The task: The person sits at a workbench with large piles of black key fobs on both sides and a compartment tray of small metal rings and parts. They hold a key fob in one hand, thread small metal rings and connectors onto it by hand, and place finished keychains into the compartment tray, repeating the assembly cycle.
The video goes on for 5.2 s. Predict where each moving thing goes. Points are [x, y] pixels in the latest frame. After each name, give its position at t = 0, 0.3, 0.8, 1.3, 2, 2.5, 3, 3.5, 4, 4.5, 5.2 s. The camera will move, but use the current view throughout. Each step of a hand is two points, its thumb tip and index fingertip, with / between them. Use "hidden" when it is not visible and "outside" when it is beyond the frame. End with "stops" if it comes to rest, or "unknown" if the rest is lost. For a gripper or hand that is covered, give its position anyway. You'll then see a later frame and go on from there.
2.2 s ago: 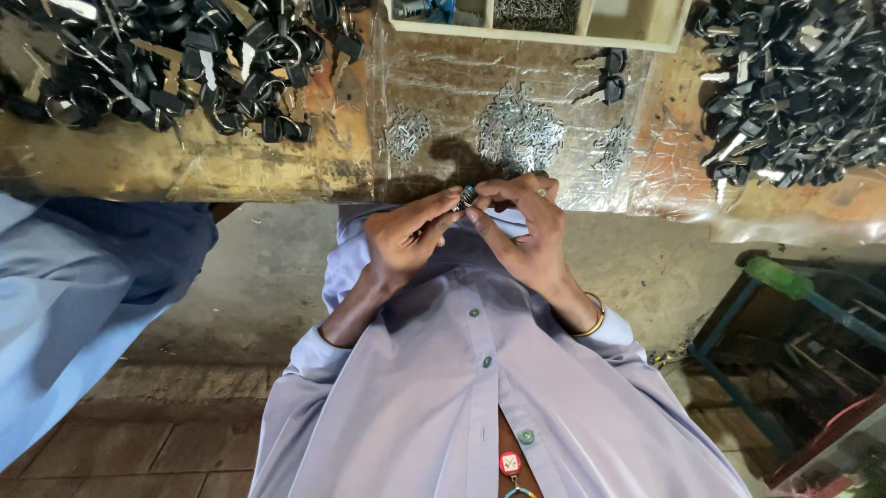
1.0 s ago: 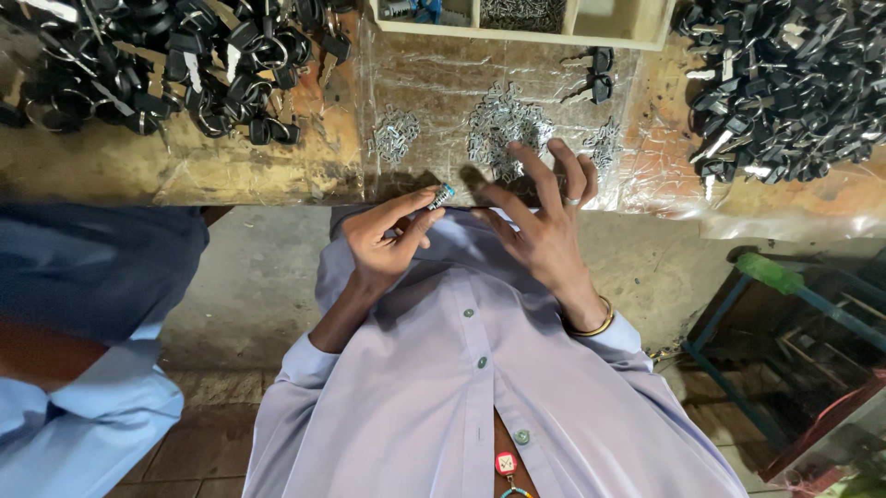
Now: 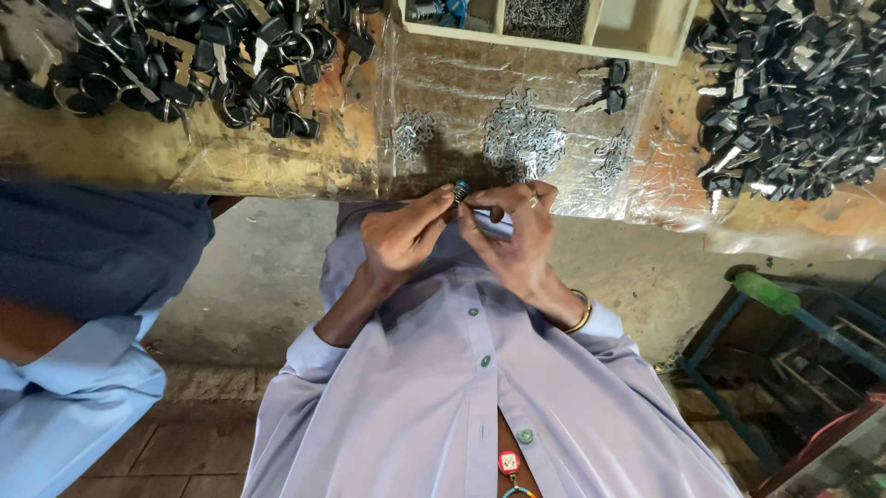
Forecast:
blue-capped lock cylinder: [458, 192] [482, 217] [476, 216] [480, 203] [479, 196] [501, 237] hidden hidden hidden hidden hidden
pair of black-headed keys: [612, 86] [612, 86] [612, 86] [624, 85] [543, 185] [527, 235] hidden hidden hidden hidden hidden
pair of black-headed keys: hidden hidden hidden hidden hidden hidden hidden hidden [831, 88] [691, 122] [679, 83]
left hand: [445, 209]/[445, 192] [463, 226]/[469, 215] [477, 220]/[471, 201] [476, 207]/[475, 187] [477, 199]/[474, 182] [495, 238]/[489, 208] [495, 232]/[493, 201] [468, 61]/[467, 29] outside outside outside
right hand: [460, 210]/[480, 197] [472, 237]/[491, 214] [640, 121]/[626, 98] [631, 127]/[624, 101] [530, 199]/[541, 180] [539, 251]/[526, 232] outside [774, 82]/[787, 72] [806, 86]/[811, 76] [691, 106]/[701, 128] [620, 55]/[629, 43]

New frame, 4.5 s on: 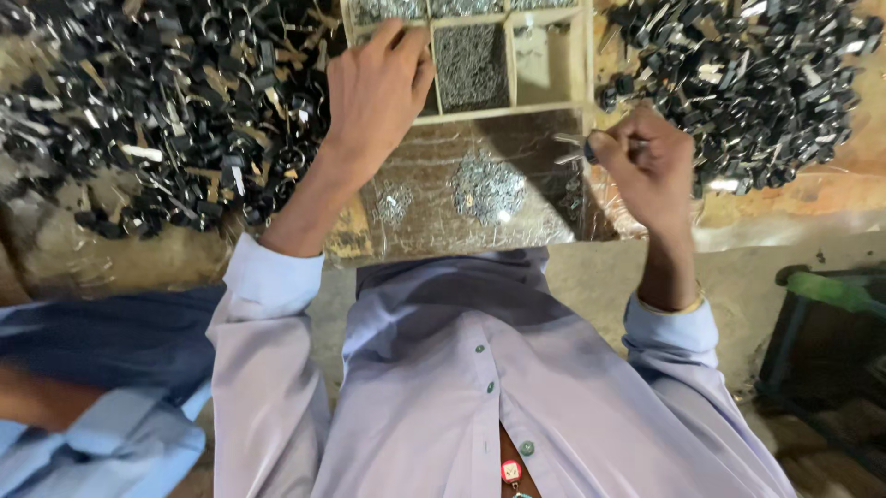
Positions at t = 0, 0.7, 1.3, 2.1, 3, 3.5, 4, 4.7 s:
blue-capped lock cylinder: hidden [412, 42] [449, 43] [450, 47] [441, 55] [441, 57] [441, 58] [446, 49]
pair of black-headed keys: [583, 148] [549, 124] [549, 124] hidden hidden hidden hidden hidden
left hand: [425, 60]/[423, 40] [419, 45]/[420, 27] [438, 60]/[442, 27] [447, 64]/[443, 32] [444, 70]/[438, 42] [443, 71]/[438, 45] [443, 71]/[438, 45] [436, 65]/[438, 39]
right hand: [598, 135]/[613, 149] [524, 111]/[528, 102] [476, 62]/[479, 47] [475, 44]/[469, 34] [460, 57]/[450, 40] [459, 60]/[451, 41] [460, 52]/[460, 39] [470, 65]/[474, 50]

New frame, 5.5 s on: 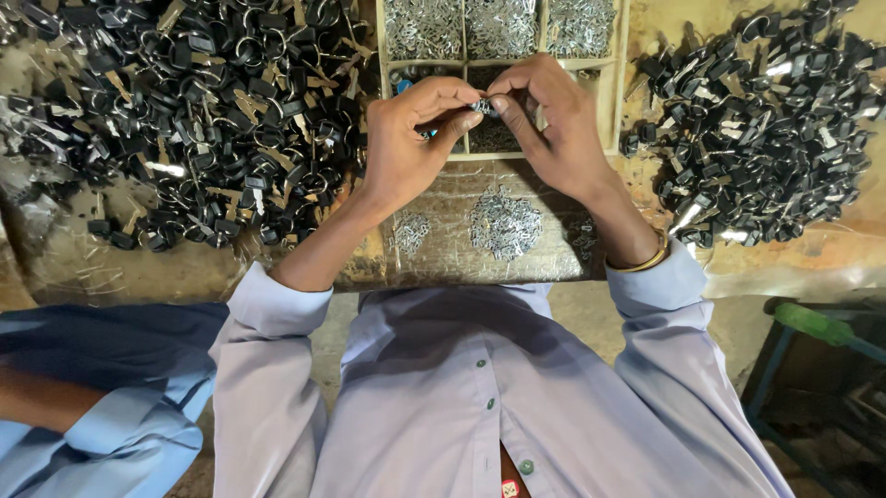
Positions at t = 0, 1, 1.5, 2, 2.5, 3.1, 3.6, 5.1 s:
blue-capped lock cylinder: [483, 107] [486, 107] [486, 105] [489, 107] [489, 112] [486, 112] [490, 110] [474, 282]
left hand: [475, 116]/[476, 94] [472, 115]/[472, 101] [472, 116]/[473, 102] [473, 117]/[472, 105] [474, 120]/[475, 109] [473, 123]/[474, 107] [476, 120]/[474, 108] [466, 295]/[463, 279]
right hand: [496, 100]/[500, 92] [501, 100]/[501, 96] [511, 95]/[509, 86] [510, 91]/[518, 85] [501, 100]/[500, 96] [503, 112]/[497, 98] [560, 131]/[564, 125] [550, 307]/[548, 294]

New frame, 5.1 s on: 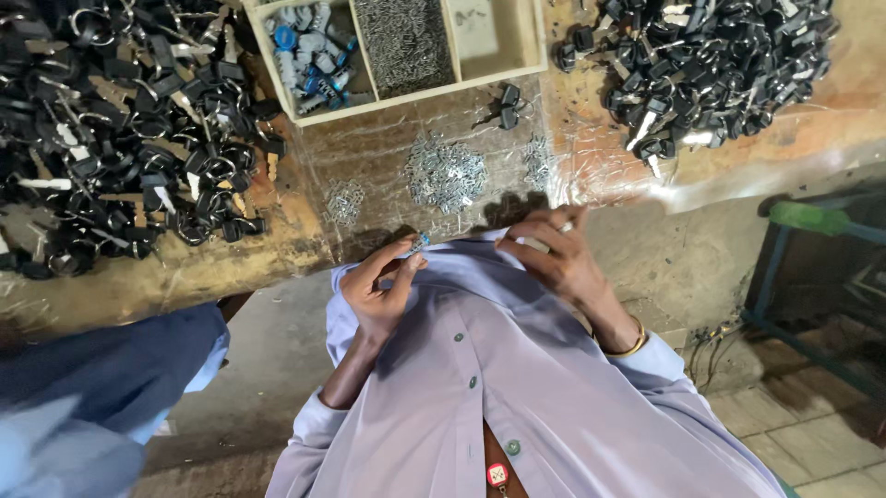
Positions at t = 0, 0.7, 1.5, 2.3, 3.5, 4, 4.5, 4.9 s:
blue-capped lock cylinder: [418, 243] [423, 239] [406, 238] [394, 242] [393, 247] [409, 239] [395, 246] [391, 242]
left hand: [412, 258]/[406, 242] [417, 257]/[409, 242] [406, 254]/[394, 240] [394, 261]/[385, 244] [394, 264]/[381, 250] [406, 258]/[398, 240] [391, 262]/[382, 247] [389, 260]/[378, 244]
right hand: [505, 254]/[497, 241] [435, 246]/[441, 231] [460, 253]/[456, 245] [406, 253]/[401, 242] [441, 255]/[433, 249] [421, 249]/[419, 223] [418, 247]/[411, 227] [417, 262]/[414, 224]

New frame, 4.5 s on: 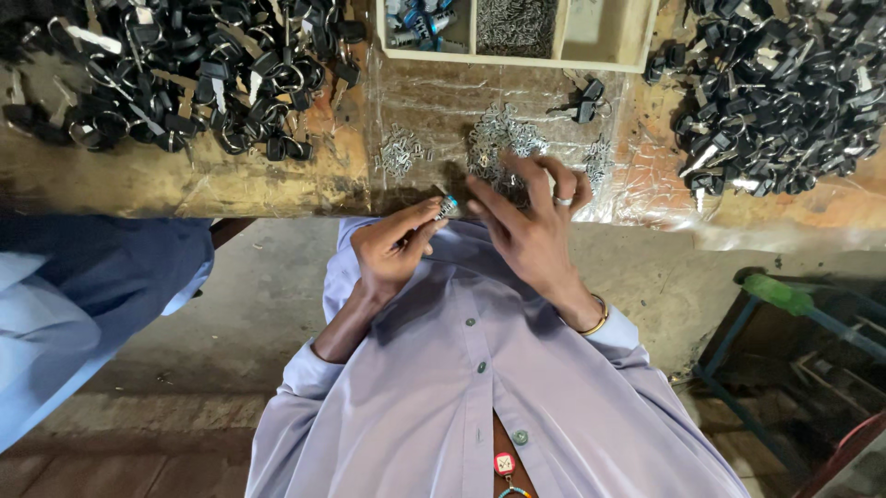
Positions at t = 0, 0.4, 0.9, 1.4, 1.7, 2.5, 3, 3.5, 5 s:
blue-capped lock cylinder: [446, 208] [443, 203] [442, 202] [445, 199] [415, 203] [432, 207] [396, 203] [426, 203] [461, 219]
left hand: [436, 223]/[433, 205] [435, 220]/[431, 201] [438, 219]/[431, 199] [432, 221]/[432, 207] [410, 220]/[404, 204] [421, 222]/[419, 202] [393, 218]/[382, 202] [421, 218]/[413, 199] [457, 224]/[458, 206]
right hand: [472, 213]/[474, 190] [465, 229]/[477, 188] [470, 219]/[467, 205] [452, 217]/[456, 205] [437, 217]/[438, 172] [442, 219]/[433, 195] [420, 204]/[427, 178] [466, 219]/[459, 212] [578, 130]/[596, 108]

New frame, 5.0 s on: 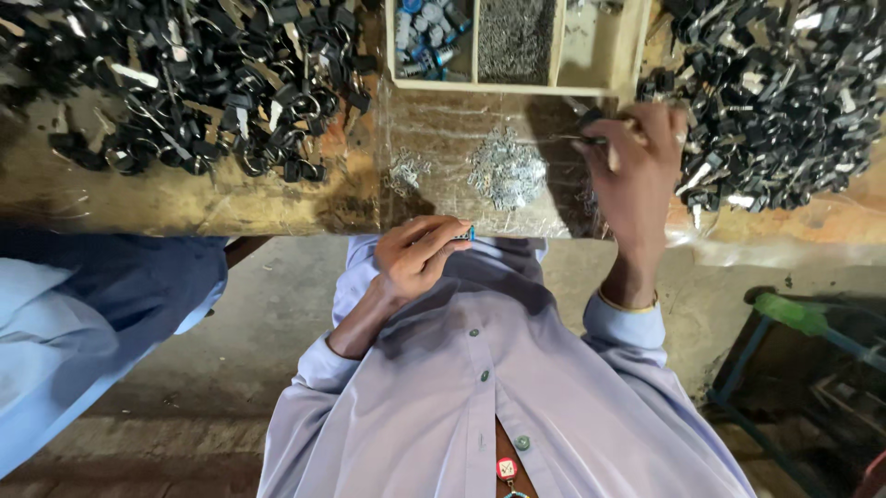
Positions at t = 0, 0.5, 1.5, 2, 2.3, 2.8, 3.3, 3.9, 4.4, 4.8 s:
pair of black-headed keys: [590, 122] [519, 207] hidden hidden hidden hidden hidden hidden hidden hidden
blue-capped lock cylinder: hidden hidden hidden hidden hidden [464, 30] [524, 57] [526, 57] [519, 33] [506, 23]
pair of black-headed keys: [655, 84] [655, 84] [655, 84] [655, 84] [655, 84] [670, 108] [624, 135] [598, 115] [601, 109] hidden
left hand: [461, 239]/[463, 222] [457, 220]/[457, 204] [492, 244]/[488, 227] [430, 88]/[429, 71] [440, 48]/[439, 15] [479, 40]/[456, 26] [525, 48]/[523, 37] [526, 50]/[523, 34] [506, 48]/[512, 14] [497, 44]/[497, 13]
right hand: [574, 150]/[590, 129] [514, 214]/[516, 197] outside [678, 110]/[685, 83] [669, 111]/[668, 90] [667, 116]/[683, 111] [637, 116]/[667, 139] [587, 154]/[594, 139] [652, 94]/[655, 75] [535, 24]/[547, 22]

